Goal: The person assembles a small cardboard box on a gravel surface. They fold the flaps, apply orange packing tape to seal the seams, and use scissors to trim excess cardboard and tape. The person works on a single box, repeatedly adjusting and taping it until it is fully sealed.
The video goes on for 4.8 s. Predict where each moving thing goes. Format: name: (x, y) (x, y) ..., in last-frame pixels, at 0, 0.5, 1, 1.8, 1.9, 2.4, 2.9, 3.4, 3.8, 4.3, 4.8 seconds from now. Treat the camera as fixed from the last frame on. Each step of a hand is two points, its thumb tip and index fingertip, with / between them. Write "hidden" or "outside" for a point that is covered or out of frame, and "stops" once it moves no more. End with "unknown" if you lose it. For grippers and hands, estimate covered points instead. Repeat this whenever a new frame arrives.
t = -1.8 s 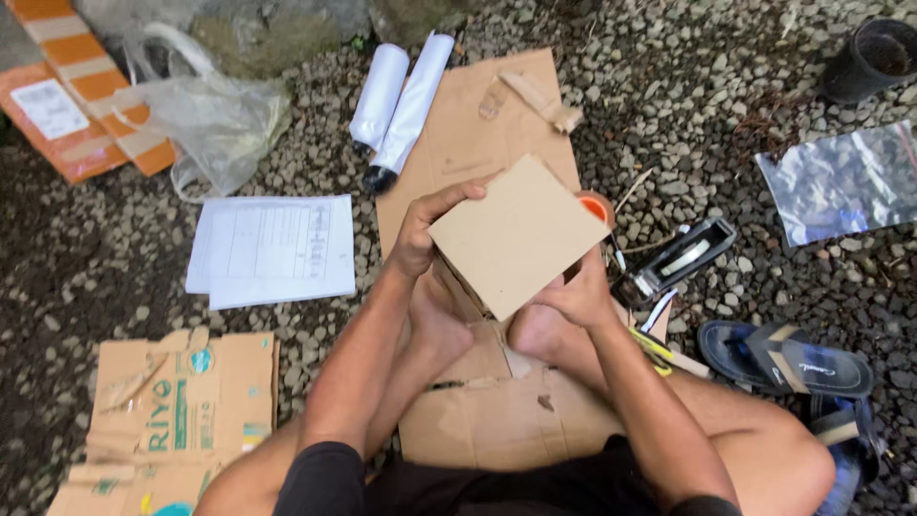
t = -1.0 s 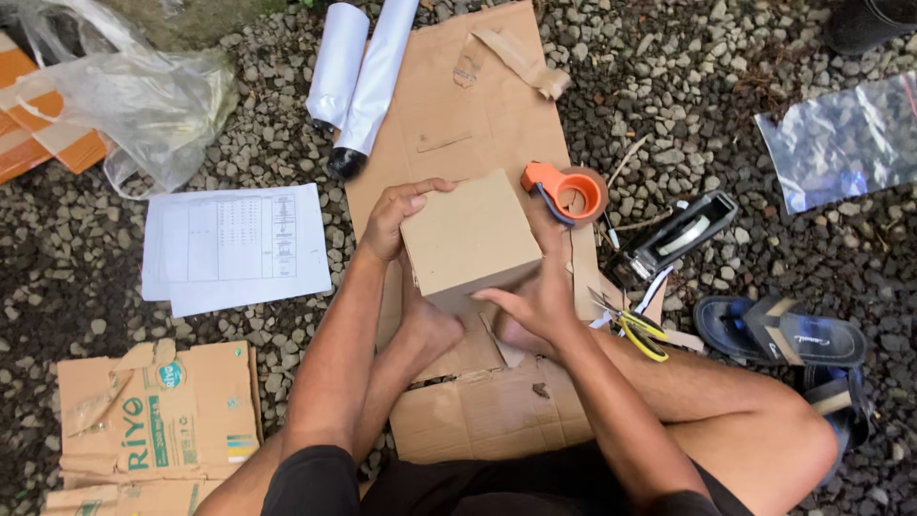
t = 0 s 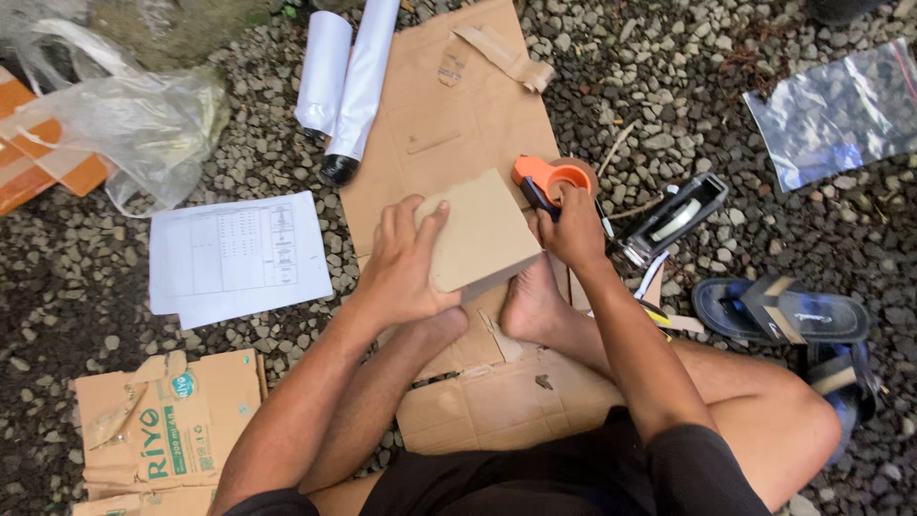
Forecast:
small cardboard box: (476, 236) (481, 242) (482, 281) (517, 294) (524, 302) (518, 299) (482, 231) (475, 219) (470, 218) (459, 221) (469, 232)
orange and blue packing tape dispenser: (556, 183) (561, 177) (567, 199) stops
left hand: (455, 293)/(441, 203) (465, 302)/(446, 216) (495, 353)/(462, 261) (426, 336)/(456, 258) (426, 348)/(460, 272) (444, 374)/(451, 254) (478, 301)/(406, 203) (480, 284)/(404, 197) (480, 291)/(404, 202) (460, 285)/(432, 195) (452, 316)/(431, 204)
right hand: (540, 212)/(558, 186) (566, 193)/(579, 187) (507, 325)/(507, 259) (542, 351)/(520, 321) (547, 365)/(528, 341) (541, 348)/(521, 321) (478, 251)/(454, 202) (489, 246)/(454, 201) (497, 263)/(452, 203) (498, 270)/(480, 197) (543, 223)/(562, 214)

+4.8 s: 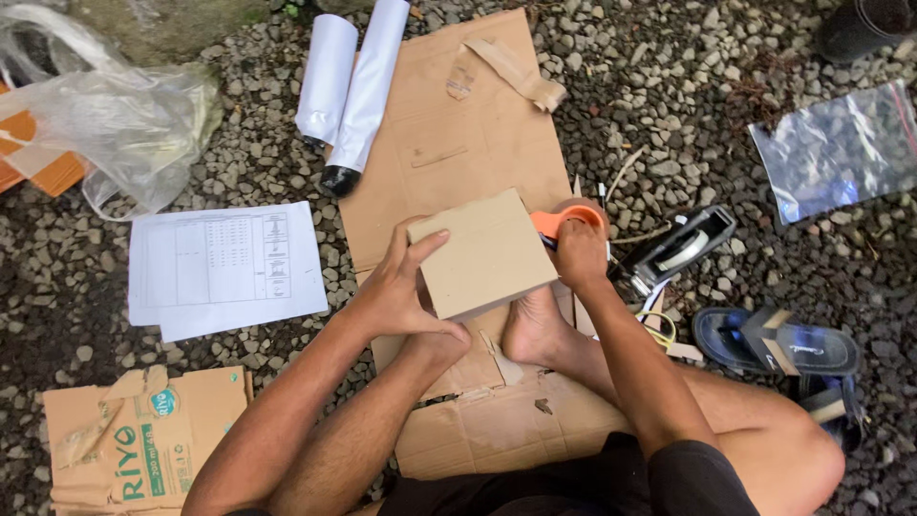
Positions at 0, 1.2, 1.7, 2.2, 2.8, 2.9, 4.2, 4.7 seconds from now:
orange and blue packing tape dispenser: (570, 222) (578, 411) (550, 430) (546, 418) (525, 347) (528, 350) (518, 346) (507, 356)
left hand: (459, 344)/(443, 231) (523, 429)/(529, 398) (507, 405)/(504, 399) (431, 176)/(412, 178) (455, 161)/(441, 163) (459, 182)/(449, 185) (459, 318)/(484, 188) (456, 320)/(482, 189)
right hand: (545, 242)/(564, 234) (581, 458)/(587, 414) (552, 465)/(557, 430) (554, 434)/(552, 415) (533, 353)/(529, 326) (534, 354)/(528, 332) (524, 357)/(520, 359) (512, 360)/(512, 370)

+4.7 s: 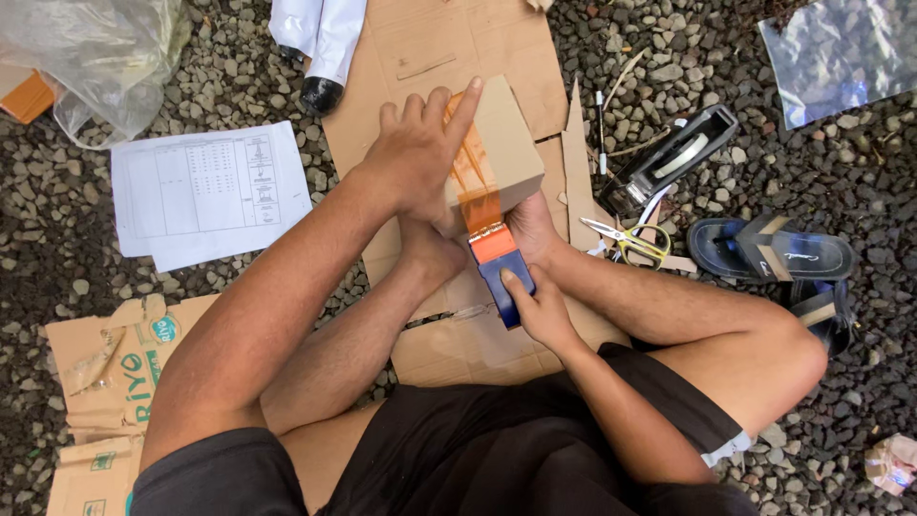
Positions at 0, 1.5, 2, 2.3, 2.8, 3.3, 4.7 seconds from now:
small cardboard box: (484, 155) (434, 96) (449, 101) (454, 110) (454, 114) (448, 110) (453, 93)
orange and blue packing tape dispenser: (502, 272) (471, 139) (485, 203) (492, 233) (499, 266) (495, 251) (493, 234)
left hand: (447, 228)/(468, 81) (420, 63)/(407, 22) (449, 27)/outside (474, 71)/(416, 4) (469, 58)/outside (470, 110)/(456, 51) (452, 144)/(426, 132)
right hand: (506, 275)/(507, 287) (460, 101)/(489, 136) (486, 185)/(494, 186) (495, 221)/(503, 231) (501, 257)/(512, 275) (496, 240)/(512, 256) (496, 220)/(501, 233)

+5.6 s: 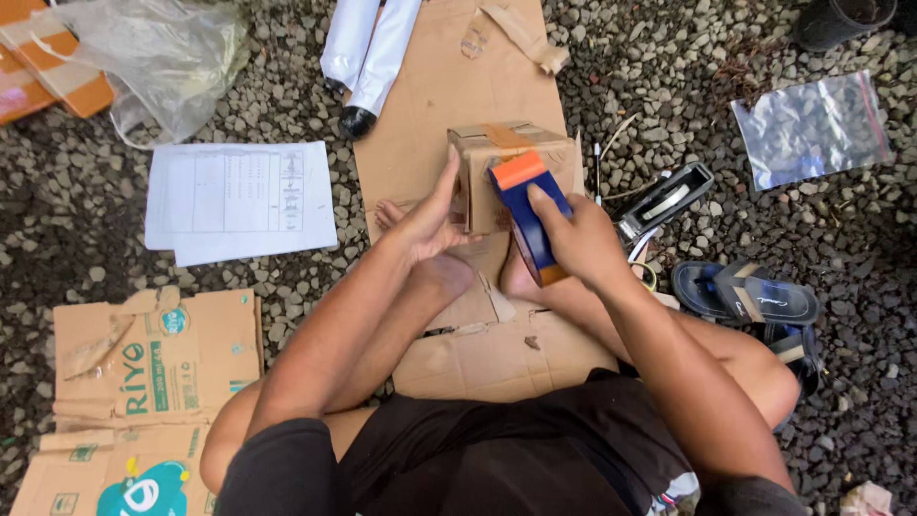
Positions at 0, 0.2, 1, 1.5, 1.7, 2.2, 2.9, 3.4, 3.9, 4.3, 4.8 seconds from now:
small cardboard box: (494, 175) (482, 172) (507, 143) (504, 148) (505, 133) (459, 110) (452, 113) (449, 115) (446, 113) stops
orange and blue packing tape dispenser: (533, 212) (519, 192) (532, 193) (522, 253) (534, 229) (497, 156) (487, 155) (485, 144) (480, 132) (481, 133) (458, 101)
left hand: (450, 150)/(494, 174) (476, 200)/(451, 150) (483, 192)/(464, 95) (479, 195)/(456, 93) (490, 180)/(451, 81) (446, 105)/(442, 61) (458, 242)/(419, 189) (474, 229)/(445, 179) (478, 231)/(476, 209) (478, 216)/(475, 213) (480, 208)/(480, 199)
right hand: (534, 195)/(544, 223) (519, 165)/(535, 200) (536, 177)/(550, 205) (527, 245)/(528, 258) (539, 216)/(550, 234) (501, 141)/(513, 169) (491, 147)/(505, 171) (490, 133)/(502, 162) (484, 119)/(496, 146) (486, 118)/(497, 146) (461, 83)/(474, 109)

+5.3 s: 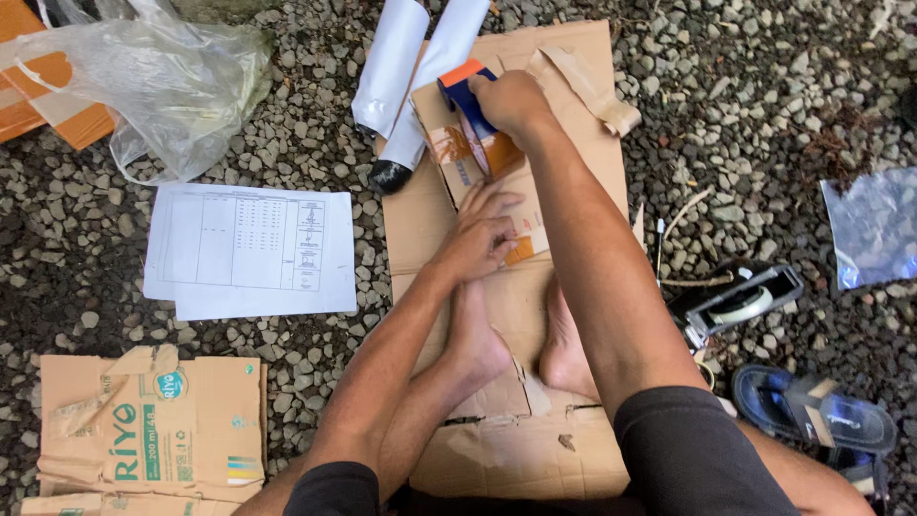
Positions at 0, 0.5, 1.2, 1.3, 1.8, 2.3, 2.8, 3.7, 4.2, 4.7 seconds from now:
small cardboard box: (487, 172) (512, 190) (528, 199) (528, 198) (524, 169) (531, 179) (532, 178) (519, 174) stops
orange and blue packing tape dispenser: (479, 118) (520, 135) (525, 133) (525, 131) (548, 213) (544, 322) (540, 315) (524, 347) (539, 450) (542, 460)
left hand: (512, 247)/(505, 241) (532, 272)/(529, 265) (533, 259)/(507, 214) (533, 257)/(487, 198) (536, 234)/(474, 173) (536, 221)/(476, 168) (523, 220)/(477, 171) (541, 270)/(562, 228) (538, 268)/(548, 209) (500, 192)/(483, 174)
right hand: (470, 77)/(489, 104) (516, 100)/(535, 127) (526, 90)/(539, 113) (526, 88)/(539, 113) (552, 195)/(560, 227) (555, 322)/(559, 333) (547, 312)/(564, 308) (553, 288)/(547, 273) (592, 265)/(530, 260) (552, 190)/(569, 174)

